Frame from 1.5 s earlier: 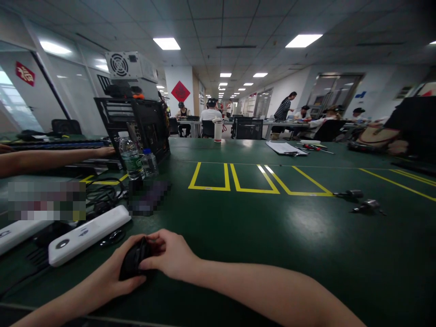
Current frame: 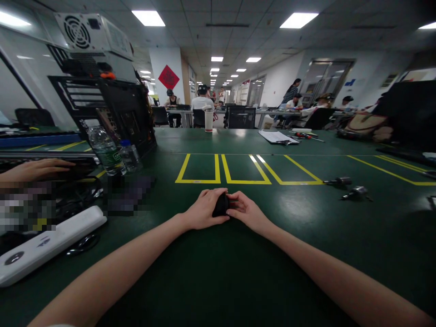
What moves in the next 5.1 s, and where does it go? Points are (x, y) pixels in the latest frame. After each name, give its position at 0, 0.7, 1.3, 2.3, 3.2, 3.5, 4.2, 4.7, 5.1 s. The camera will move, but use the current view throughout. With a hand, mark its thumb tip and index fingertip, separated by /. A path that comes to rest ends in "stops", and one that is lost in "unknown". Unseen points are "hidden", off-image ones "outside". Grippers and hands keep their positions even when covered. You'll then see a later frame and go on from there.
right hand: (228, 213)/(227, 200) (226, 211)/(226, 200) (228, 210)/(227, 199) (228, 203)/(227, 197) (228, 210)/(227, 199) (228, 207)/(227, 197) stops

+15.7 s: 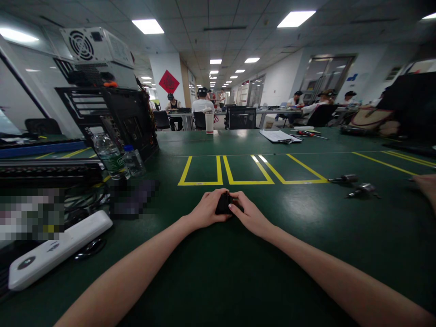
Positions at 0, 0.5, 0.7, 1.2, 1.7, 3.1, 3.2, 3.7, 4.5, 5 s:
small black plastic device: (224, 203) (224, 203) (224, 203) (224, 203) (224, 203) (229, 202) (229, 201) (152, 254) (197, 207) (234, 198)
left hand: (230, 217)/(231, 192) (231, 217)/(231, 192) (230, 217)/(232, 192) (230, 215)/(230, 192) (230, 215)/(229, 191) (229, 211)/(226, 191) (229, 211)/(225, 191) (157, 268)/(164, 231) (206, 220)/(204, 197) (240, 212)/(240, 188)
right hand: (232, 205)/(228, 198) (232, 204)/(228, 197) (232, 205)/(228, 199) (232, 205)/(228, 199) (232, 204)/(228, 198) (234, 213)/(235, 194) (237, 213)/(235, 195) (155, 266)/(164, 239) (204, 211)/(201, 203) (237, 200)/(238, 194)

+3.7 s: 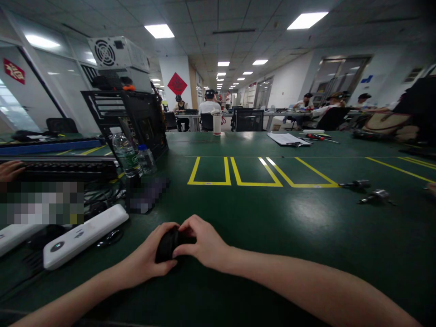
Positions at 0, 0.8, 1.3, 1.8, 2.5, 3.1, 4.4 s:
small black plastic device: (168, 245) (208, 205) (244, 198) (238, 200) (234, 206) (233, 208) (235, 211)
left hand: (172, 259)/(178, 226) (216, 217)/(214, 196) (250, 212)/(250, 189) (246, 215)/(246, 192) (244, 221)/(241, 196) (243, 221)/(239, 199) (244, 227)/(242, 200)
right hand: (173, 255)/(179, 232) (215, 209)/(212, 201) (247, 200)/(248, 194) (245, 200)/(243, 194) (241, 206)/(238, 200) (243, 207)/(239, 202) (243, 212)/(242, 208)

